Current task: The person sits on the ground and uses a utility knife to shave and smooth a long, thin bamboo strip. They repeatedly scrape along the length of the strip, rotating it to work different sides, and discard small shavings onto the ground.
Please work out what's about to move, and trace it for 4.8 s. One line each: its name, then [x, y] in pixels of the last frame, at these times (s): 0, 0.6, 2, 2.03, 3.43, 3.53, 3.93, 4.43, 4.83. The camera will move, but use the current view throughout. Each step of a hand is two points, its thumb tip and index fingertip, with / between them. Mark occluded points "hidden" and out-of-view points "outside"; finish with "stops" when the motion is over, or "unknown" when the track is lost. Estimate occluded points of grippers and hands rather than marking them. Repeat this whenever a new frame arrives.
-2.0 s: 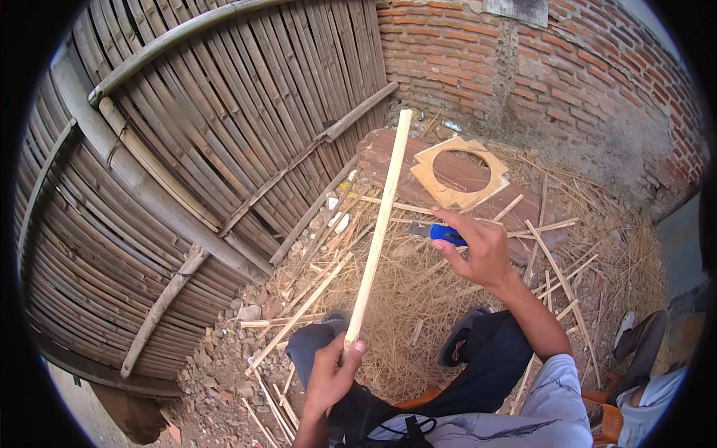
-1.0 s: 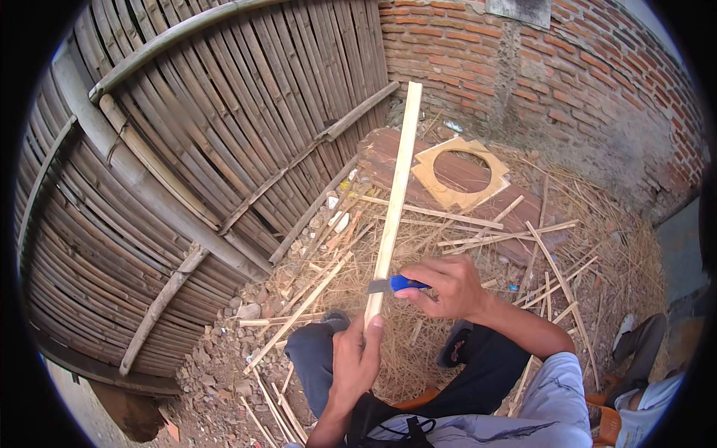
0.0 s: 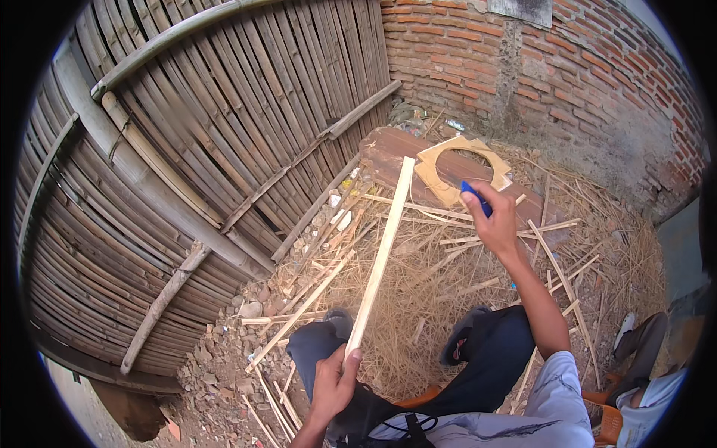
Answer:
long pale bamboo strip: [381, 260] [407, 234] [348, 270] [351, 268] [415, 230] [416, 226] [421, 222] [420, 219] [369, 216]
blue utility knife: [470, 193] [424, 255] [484, 195] [470, 206] [405, 305] [403, 305] [405, 305] [407, 306] [419, 287]
left hand: [356, 350]/[359, 365] [378, 335]/[378, 329] [323, 358]/[323, 371] [325, 354]/[325, 367] [376, 326]/[381, 350] [375, 325]/[383, 349] [379, 327]/[386, 347] [384, 322]/[388, 340] [356, 313]/[363, 333]
right hand: [467, 194]/[468, 190] [420, 267]/[424, 249] [481, 195]/[483, 196] [467, 207]/[469, 205] [400, 316]/[405, 297] [400, 317]/[405, 298] [404, 316]/[406, 292] [404, 319]/[408, 297] [424, 288]/[405, 287]

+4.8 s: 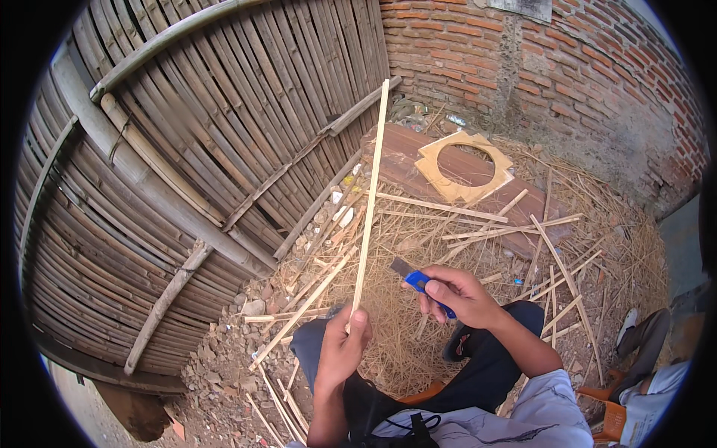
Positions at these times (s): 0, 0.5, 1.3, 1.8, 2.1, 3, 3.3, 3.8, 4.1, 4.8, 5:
long pale bamboo strip: [370, 213] [361, 216] [368, 216] [370, 217] [398, 218] [416, 219] [423, 235] [407, 257] [423, 234] [433, 264] [417, 263]
blue utility knife: [421, 283] [430, 268] [434, 261] [433, 265] [423, 283] [410, 297] [430, 269] [482, 215] [413, 310] [468, 237] [472, 249]
left hand: [358, 310]/[365, 330] [352, 309]/[359, 330] [356, 310]/[362, 332] [357, 312]/[365, 333] [376, 314]/[380, 336] [391, 319]/[396, 335] [391, 331]/[392, 353] [372, 345]/[374, 363] [398, 331]/[394, 320] [387, 349]/[383, 356] [374, 350]/[369, 367]
right hand: [426, 284]/[407, 283] [435, 278]/[415, 250] [440, 272]/[425, 248] [440, 280]/[422, 250] [423, 293]/[418, 270] [410, 309]/[412, 286] [429, 280]/[434, 260] [481, 221]/[480, 214] [411, 323]/[417, 301] [460, 245]/[468, 233] [462, 259]/[470, 244]

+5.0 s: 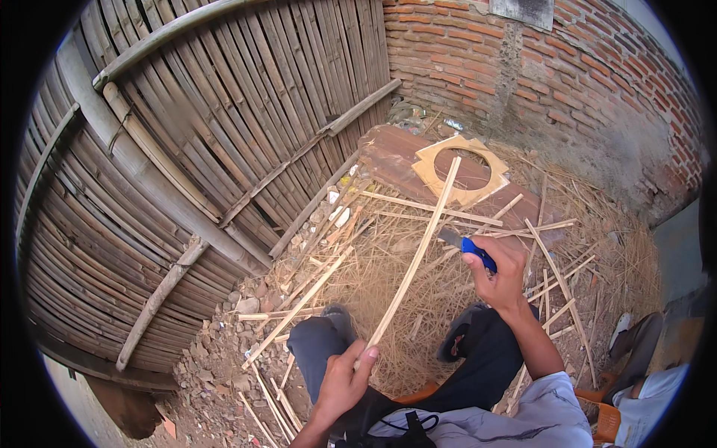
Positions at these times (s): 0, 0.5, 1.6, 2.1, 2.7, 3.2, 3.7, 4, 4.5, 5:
long pale bamboo strip: [416, 261] [419, 244] [423, 284] [403, 258] [425, 243] [432, 259] [414, 266] [434, 246] [431, 249] [430, 287]
blue utility knife: [470, 248] [407, 314] [496, 211] [463, 251] [414, 306] [457, 250] [473, 247] [421, 307] [418, 305] [515, 194]
left hand: [372, 348]/[367, 364] [388, 333]/[379, 339] [372, 353]/[364, 366] [364, 342]/[361, 355] [389, 333]/[394, 340] [386, 347]/[394, 363] [371, 344]/[376, 361] [383, 334]/[396, 354] [382, 332]/[391, 353] [371, 359]/[380, 381]
right hand: [460, 257]/[468, 243] [405, 325]/[411, 305] [494, 215]/[500, 206] [456, 258]/[463, 247] [410, 317]/[416, 298] [449, 259]/[455, 245] [463, 252]/[471, 239] [415, 319]/[421, 301] [414, 318]/[421, 300] [513, 194]/[515, 190]

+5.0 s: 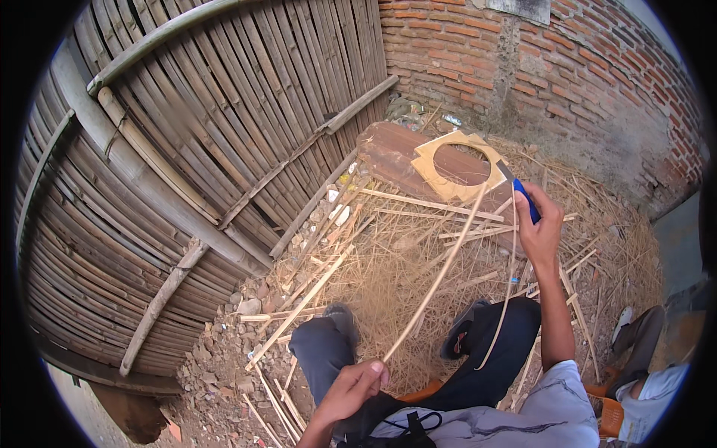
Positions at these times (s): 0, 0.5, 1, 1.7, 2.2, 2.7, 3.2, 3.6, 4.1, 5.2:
long pale bamboo strip: [435, 286] [419, 238] [434, 239] [435, 285] [431, 260] [434, 255] [435, 298] [416, 278] [436, 246] [441, 251]
blue utility knife: [520, 190] [434, 286] [421, 302] [511, 191] [430, 299] [424, 310] [506, 214] [475, 251] [421, 314] [426, 316]
left hand: [375, 359]/[385, 380] [374, 332]/[384, 331] [394, 327]/[394, 328] [384, 359]/[383, 366] [395, 333]/[390, 337] [399, 332]/[392, 333] [388, 369]/[383, 375] [376, 352]/[375, 365] [391, 338]/[394, 354] [398, 339]/[395, 349]
right hand: [517, 191]/[519, 186] [429, 296]/[436, 277] [416, 314]/[424, 293] [506, 194]/[511, 185] [425, 310]/[435, 292] [417, 319]/[426, 301] [499, 219]/[509, 209] [465, 259]/[475, 243] [414, 325]/[423, 307] [419, 324]/[428, 306]

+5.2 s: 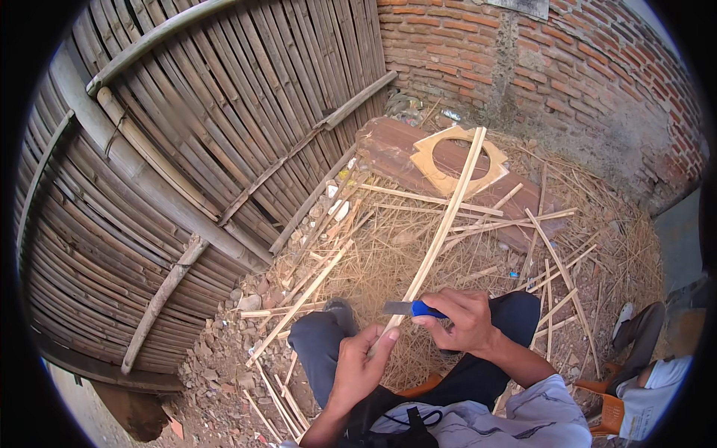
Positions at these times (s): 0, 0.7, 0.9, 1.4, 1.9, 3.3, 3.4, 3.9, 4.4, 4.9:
long pale bamboo strip: [436, 244] [431, 246] [432, 248] [425, 279] [371, 257] [432, 278] [432, 279] [420, 249] [436, 223] [437, 258]
blue utility knife: [421, 309] [413, 307] [436, 277] [489, 192] [504, 206] [511, 207] [511, 207] [465, 250] [416, 312] [526, 212]
left hand: [394, 333]/[391, 343] [382, 340]/[381, 347] [382, 342]/[380, 351] [376, 360]/[372, 371] [354, 337]/[354, 342] [382, 356]/[379, 342] [379, 353]/[376, 341] [364, 336]/[374, 340] [379, 334]/[385, 340] [372, 356]/[375, 365]
right hand: [415, 317]/[423, 300] [410, 317]/[419, 298] [427, 284]/[438, 268] [486, 192]/[496, 182] [493, 208]/[500, 198] [490, 209]/[477, 198] [492, 209]/[478, 198] [457, 260]/[457, 245] [406, 326]/[416, 303] [499, 224]/[506, 215]

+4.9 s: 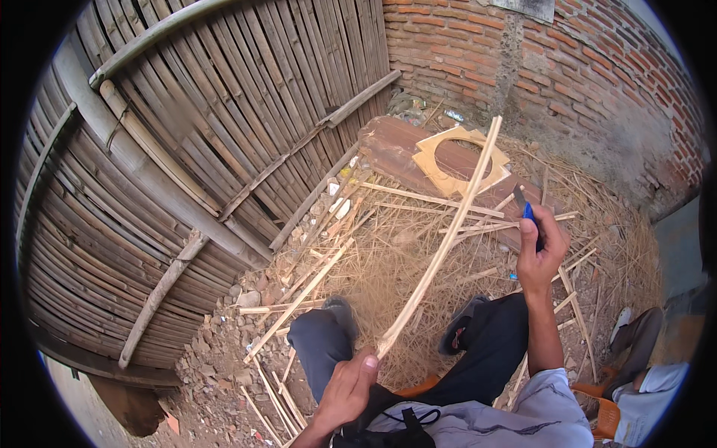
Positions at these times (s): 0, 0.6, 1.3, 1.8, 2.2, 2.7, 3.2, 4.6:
long pale bamboo strip: [439, 258] [435, 231] [443, 231] [439, 254] [436, 232] [432, 229] [409, 248] [432, 230]
blue utility knife: [529, 214] [413, 316] [420, 314] [491, 227] [420, 311] [413, 311] [465, 251] [409, 318]
left hand: [372, 354]/[374, 363] [380, 337]/[380, 342] [376, 337]/[385, 357] [368, 350]/[377, 374] [376, 338]/[378, 352] [379, 334]/[381, 345] [356, 345]/[361, 362] [381, 338]/[380, 344]
right hand: [502, 225]/[509, 216] [407, 328]/[416, 308] [410, 325]/[421, 306] [482, 233]/[486, 228] [415, 321]/[424, 303] [409, 320]/[418, 303] [454, 259]/[463, 245] [404, 328]/[412, 310]

